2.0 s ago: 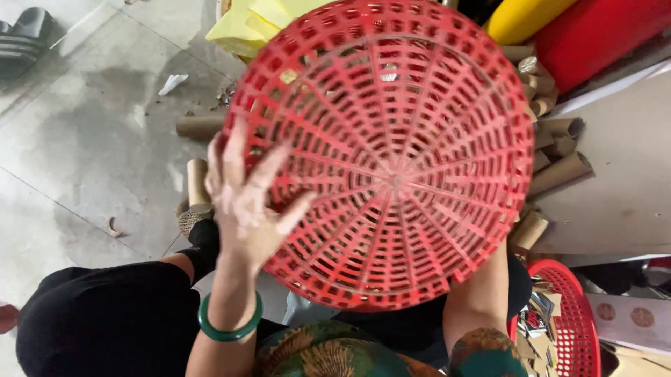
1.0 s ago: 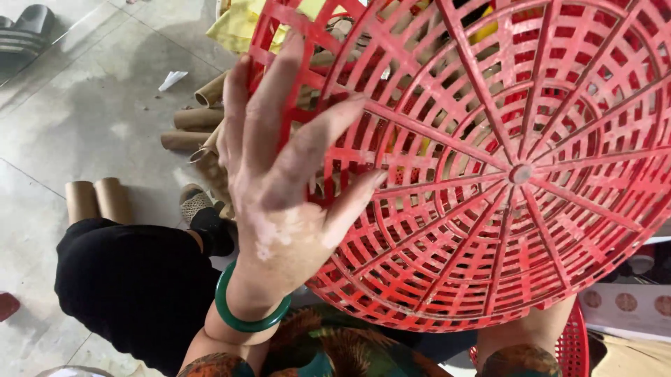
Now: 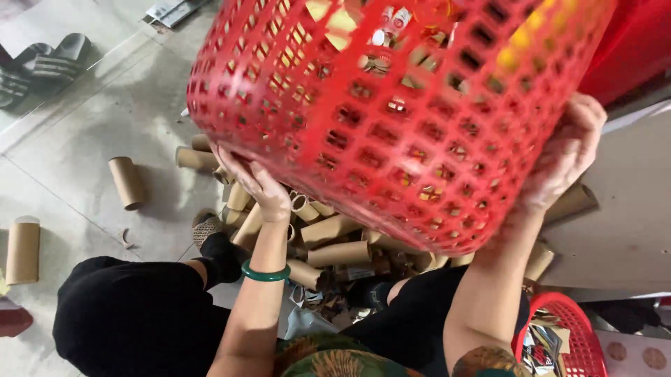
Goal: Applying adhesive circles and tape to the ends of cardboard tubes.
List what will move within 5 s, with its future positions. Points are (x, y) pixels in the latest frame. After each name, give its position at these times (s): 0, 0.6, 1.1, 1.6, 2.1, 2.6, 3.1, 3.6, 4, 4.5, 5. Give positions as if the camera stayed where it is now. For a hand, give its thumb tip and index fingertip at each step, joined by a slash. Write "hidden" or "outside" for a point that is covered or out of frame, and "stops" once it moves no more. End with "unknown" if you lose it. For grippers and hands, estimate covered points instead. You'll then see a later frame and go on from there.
large red plastic basket: (393, 110) (343, 107) (208, 107) (168, 157) stops
orange tape dispenser: hidden hidden (412, 148) (412, 148) (412, 148) (402, 144) (411, 137) (411, 143) (418, 172) (449, 182) (439, 178)
small red basket of cardboard discs: hidden hidden hidden (338, 51) (338, 51) (332, 41) (338, 58) (350, 82) (350, 93) stops
cardboard tube: hidden hidden hidden (342, 174) (342, 174) (342, 174) (342, 174) (342, 174) (354, 182) (390, 128) (390, 154)
left hand: (255, 163)/(217, 144) (230, 181)/(239, 159) (221, 175)/(241, 153) (268, 179)/(295, 165) (306, 147)/(320, 143) (320, 85)/(322, 88) (327, 119)/(313, 113) (334, 130)/(320, 125) (346, 187)/(355, 181) (376, 156)/(368, 118) (383, 175)/(369, 142)
right hand: (572, 143)/(564, 106) (377, 155)/(396, 131) (333, 178)/(341, 157) (411, 162)/(414, 152) (377, 159)/(393, 142) (375, 171)/(407, 140) (388, 168)/(418, 142) (396, 170)/(426, 150) (409, 189)/(430, 173) (440, 197)/(454, 183) (431, 195)/(444, 179)

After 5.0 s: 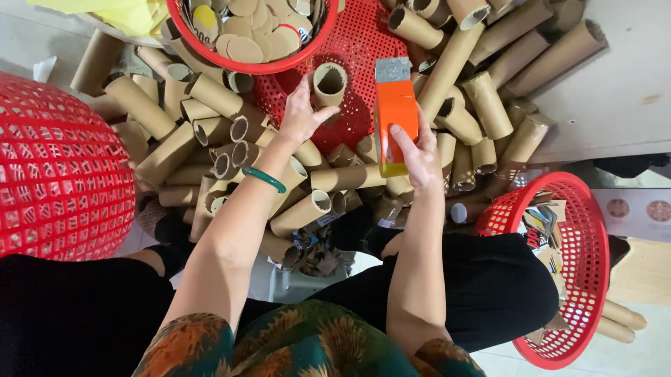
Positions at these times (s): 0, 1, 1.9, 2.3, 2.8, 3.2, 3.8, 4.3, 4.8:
orange tape dispenser: (396, 112) (393, 110) (398, 111) (397, 115) (364, 141) (383, 144) (373, 146) (380, 143) (389, 143)
cardboard disc: hidden hidden (322, 80) (323, 81) (328, 87) (332, 91) (332, 91) (333, 92) (323, 83)
left hand: (337, 109)/(310, 69) (249, 52)/(250, 42) (306, 70)/(308, 69) (308, 75)/(307, 74) (331, 75)/(340, 81) (313, 45)/(311, 45) (321, 77)/(319, 75) (359, 111)/(324, 61) (338, 105)/(319, 65)
right hand: (394, 128)/(408, 101) (393, 128)/(408, 99) (398, 130)/(413, 103) (402, 136)/(414, 106) (379, 170)/(384, 123) (403, 166)/(404, 127) (377, 159)/(391, 137) (378, 154)/(391, 132) (371, 166)/(392, 129)

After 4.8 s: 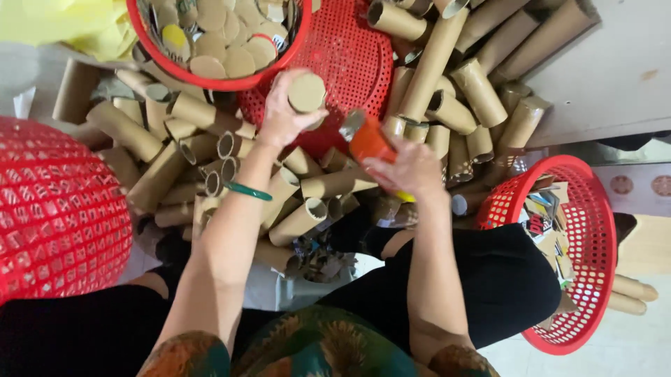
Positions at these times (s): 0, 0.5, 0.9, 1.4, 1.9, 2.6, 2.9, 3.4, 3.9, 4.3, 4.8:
orange tape dispenser: (373, 148) (377, 145) (382, 150) (398, 157) (373, 143) (377, 139) (381, 145) (377, 145) (378, 147) (383, 148) (383, 149)
cardboard tube: (307, 105) (319, 105) (319, 107) (319, 107) (319, 107) (317, 97) (322, 100) (310, 110) (296, 128) (302, 103) hidden
cardboard disc: (306, 92) (323, 94) (323, 94) (323, 94) (323, 94) (319, 87) (326, 92) hidden hidden hidden hidden
left hand: (323, 112)/(300, 75) (327, 117)/(318, 69) (308, 95)/(300, 72) (279, 50)/(282, 53) (298, 81)/(298, 76) (341, 92)/(322, 63) (341, 102)/(322, 72) (320, 99)/(312, 86) (291, 133)/(285, 113) (290, 117)/(288, 115) (318, 195)/(324, 175)
right hand: (362, 170)/(380, 131) (379, 163)/(393, 127) (399, 174)/(398, 131) (409, 178)/(405, 138) (372, 153)/(385, 128) (367, 158)/(387, 120) (374, 156)/(391, 125) (369, 157)/(385, 126) (373, 159)/(388, 126) (375, 156)/(389, 122) (380, 162)/(395, 129)

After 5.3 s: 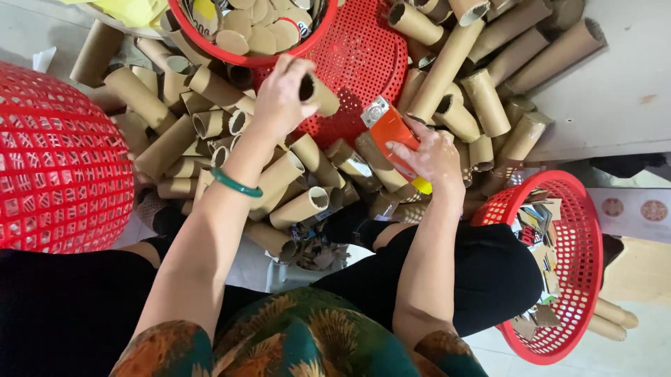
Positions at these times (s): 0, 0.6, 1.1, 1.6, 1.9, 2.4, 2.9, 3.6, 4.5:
orange tape dispenser: (394, 137) (390, 138) (387, 140) (388, 139) (386, 140) (391, 131) (377, 124) (378, 137) (390, 128)
cardboard tube: (318, 94) (322, 87) (321, 92) (321, 92) (321, 92) (321, 92) (321, 92) (333, 98) (325, 92)
cardboard disc: hidden hidden hidden (293, 44) (320, 76) (322, 76) (322, 76) (334, 86) (326, 82)
left hand: (319, 106)/(308, 68) (323, 98)/(333, 43) (272, 43)/(267, 19) (275, 33)/(273, 32) (304, 66)/(304, 67) (302, 64)/(300, 62) (318, 69)/(325, 69) (331, 74)/(326, 62) (347, 97)/(332, 58)
right hand: (387, 149)/(405, 118) (384, 149)/(403, 119) (382, 152)/(403, 122) (384, 151)/(403, 121) (383, 151)/(402, 121) (395, 149)/(406, 115) (398, 159)/(396, 113) (379, 152)/(394, 122) (356, 156)/(377, 111)

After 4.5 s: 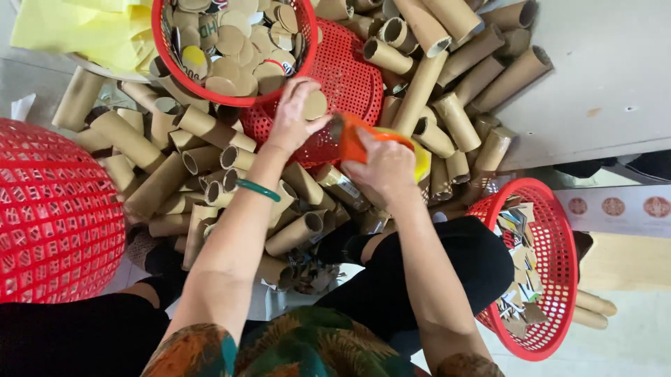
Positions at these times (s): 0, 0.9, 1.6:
orange tape dispenser: (375, 145) (379, 145) (392, 160)
left hand: (333, 117)/(317, 83) (322, 124)/(308, 58) (268, 69)/(274, 73)
right hand: (345, 172)/(361, 129) (385, 167)/(394, 130) (399, 178)/(402, 142)

